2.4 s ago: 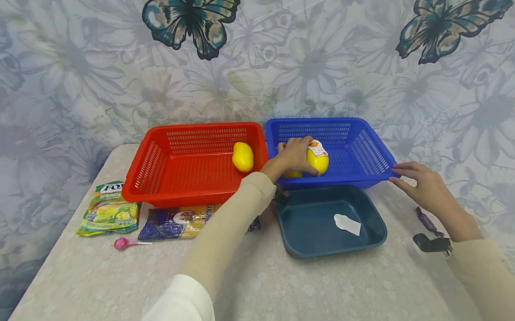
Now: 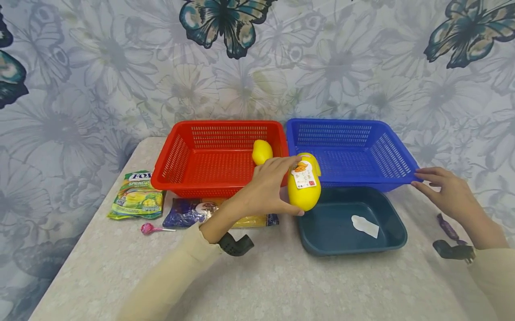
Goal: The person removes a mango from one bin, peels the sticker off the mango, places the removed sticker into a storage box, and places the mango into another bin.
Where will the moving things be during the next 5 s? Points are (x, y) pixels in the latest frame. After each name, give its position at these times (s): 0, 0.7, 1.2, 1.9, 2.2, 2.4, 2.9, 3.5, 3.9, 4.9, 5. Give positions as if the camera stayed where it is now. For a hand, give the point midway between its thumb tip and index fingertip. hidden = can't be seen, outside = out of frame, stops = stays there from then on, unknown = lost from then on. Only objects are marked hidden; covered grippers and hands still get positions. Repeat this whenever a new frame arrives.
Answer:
yellow mango: (304, 185) (294, 197) (287, 209) (279, 222) (275, 231) (274, 233) (272, 240) (271, 245) (270, 248) stops
white printed fruit sticker: (303, 175) (293, 188) (286, 199) (277, 213) (274, 222) (273, 225) (272, 232) (271, 237) (270, 239) stops
left hand: (296, 183) (286, 199) (279, 210) (270, 223) (267, 232) (265, 233) (264, 240) (263, 246) (263, 248) stops
right hand: (407, 180) (407, 179) (407, 179) (407, 179) (407, 179) (406, 180) (407, 179) (407, 179) (407, 180) (394, 178) (387, 179)

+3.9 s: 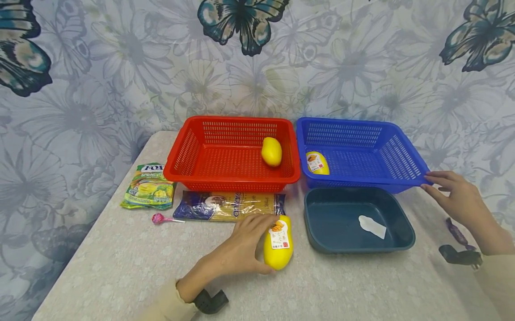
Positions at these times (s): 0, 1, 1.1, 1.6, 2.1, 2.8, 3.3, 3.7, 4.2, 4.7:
white printed fruit sticker: (278, 235) (277, 236) (276, 236) (277, 236) (277, 237) (277, 236) (276, 235) (275, 235) (279, 224) (285, 219)
right hand: (417, 182) (404, 179) (397, 180) (358, 194) (327, 213) (292, 237) (278, 244) (277, 243) (281, 226) (289, 215)

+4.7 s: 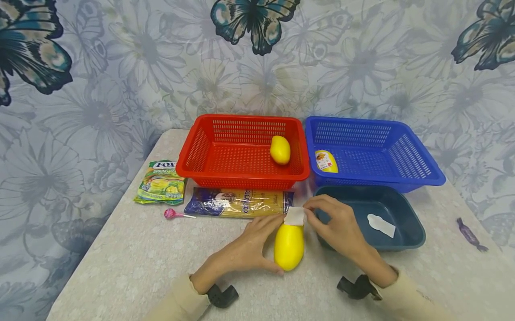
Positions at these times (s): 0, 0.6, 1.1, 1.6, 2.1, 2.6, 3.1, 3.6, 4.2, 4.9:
yellow mango: (289, 245) (288, 242) (289, 242) (288, 242) (288, 243) (288, 243) (288, 243) (286, 238) (273, 196) (261, 138)
white printed fruit sticker: (295, 216) (320, 195) (335, 218) (333, 229) stops
left hand: (279, 243) (278, 243) (278, 242) (278, 242) (278, 242) (278, 242) (278, 242) (277, 238) (262, 197) (251, 137)
right hand: (298, 212) (328, 194) (347, 202) (339, 197) (320, 187) (305, 178) (298, 176) stops

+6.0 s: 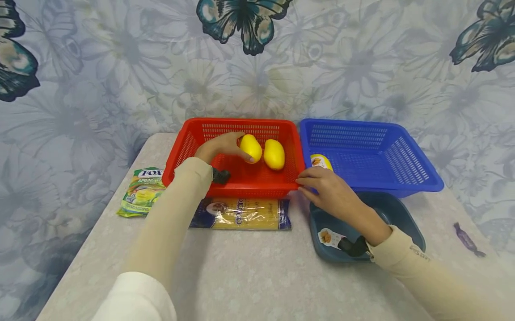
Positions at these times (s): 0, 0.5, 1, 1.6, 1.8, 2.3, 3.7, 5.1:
left hand: (243, 146) (245, 152) (247, 147) (243, 129) (238, 134) (224, 151) (166, 178) (168, 182)
right hand: (291, 188) (291, 188) (292, 187) (292, 186) (291, 187) (291, 187) (291, 188) (349, 184)

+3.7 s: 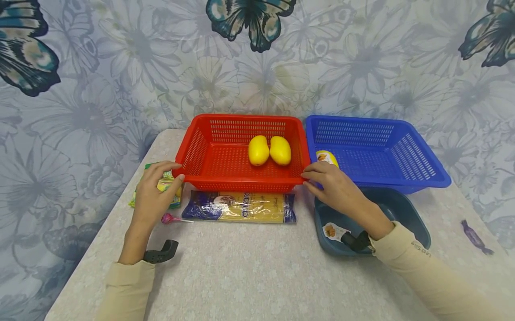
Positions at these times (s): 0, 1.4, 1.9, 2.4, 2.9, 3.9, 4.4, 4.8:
right hand: (296, 183) (354, 179) (370, 179) (385, 178) (399, 179) (422, 180) (433, 183) (437, 184)

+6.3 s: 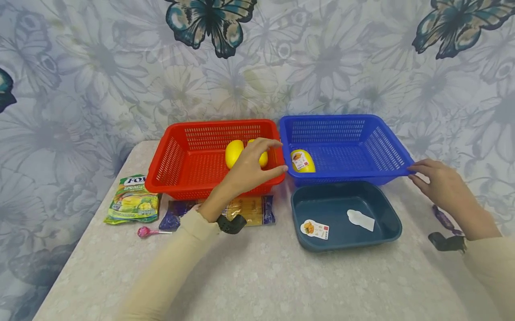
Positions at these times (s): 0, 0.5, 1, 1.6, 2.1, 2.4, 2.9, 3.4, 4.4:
yellow mango: (303, 161) (303, 161) (303, 161) (307, 162) (310, 159) (313, 153) (301, 149) (276, 170) (247, 222)
left hand: (277, 157) (309, 146) (306, 155) (302, 161) (307, 156) (311, 151) (299, 148) (274, 169) (244, 225)

